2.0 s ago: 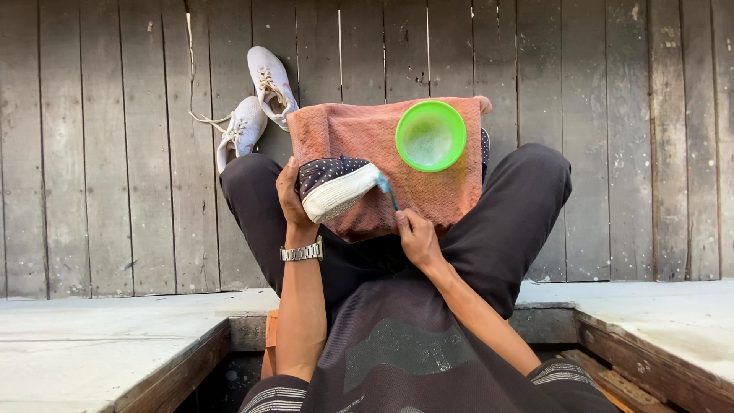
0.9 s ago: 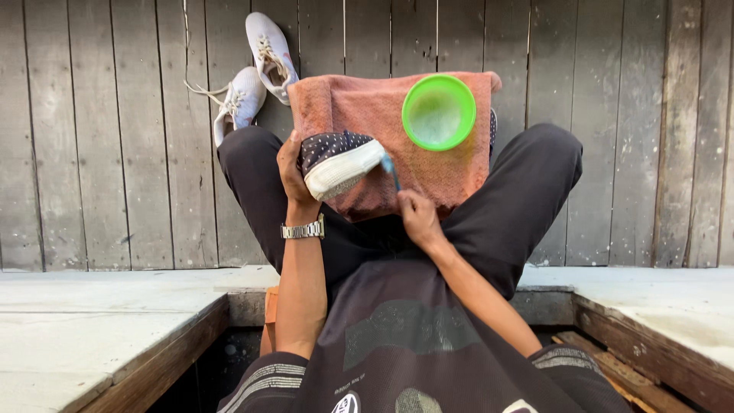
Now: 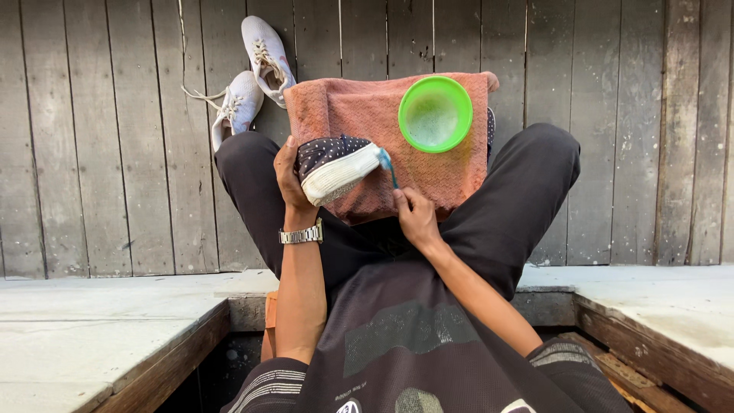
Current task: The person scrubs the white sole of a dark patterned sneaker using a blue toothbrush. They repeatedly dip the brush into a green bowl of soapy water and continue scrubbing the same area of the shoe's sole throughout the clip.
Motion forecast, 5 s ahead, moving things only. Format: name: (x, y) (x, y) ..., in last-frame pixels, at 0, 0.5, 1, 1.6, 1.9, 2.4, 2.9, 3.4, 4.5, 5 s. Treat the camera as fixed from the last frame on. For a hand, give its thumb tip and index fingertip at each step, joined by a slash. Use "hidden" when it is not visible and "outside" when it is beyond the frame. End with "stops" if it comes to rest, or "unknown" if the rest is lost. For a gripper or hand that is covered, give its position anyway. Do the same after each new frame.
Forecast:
blue toothbrush: (391, 172) (376, 179) (375, 182) (392, 170) (380, 179) (392, 172) (388, 175) (375, 187) (389, 172) (390, 173)
right hand: (397, 190)/(397, 206) (386, 195)/(387, 213) (383, 201)/(383, 213) (397, 187)/(396, 205) (386, 197)/(387, 213) (396, 190)/(396, 207) (395, 193)/(398, 212) (384, 204)/(383, 221) (395, 191)/(396, 210) (395, 192)/(396, 211)

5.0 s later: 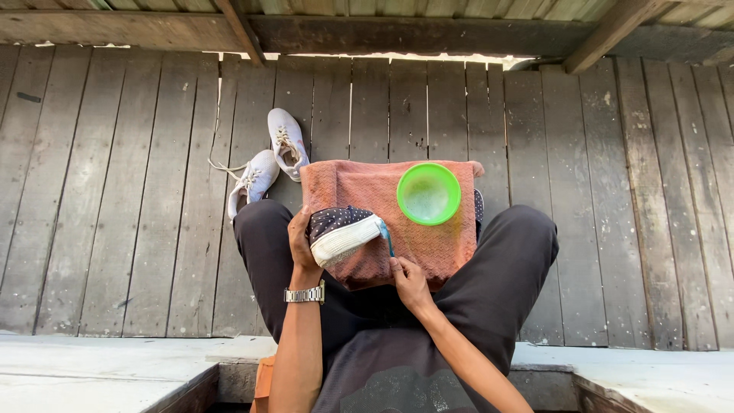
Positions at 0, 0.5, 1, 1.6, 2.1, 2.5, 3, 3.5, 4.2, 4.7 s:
blue toothbrush: (389, 241) (386, 242) (376, 250) (384, 246) (391, 239) (390, 238) (390, 241) (387, 245) (390, 238) (390, 239)

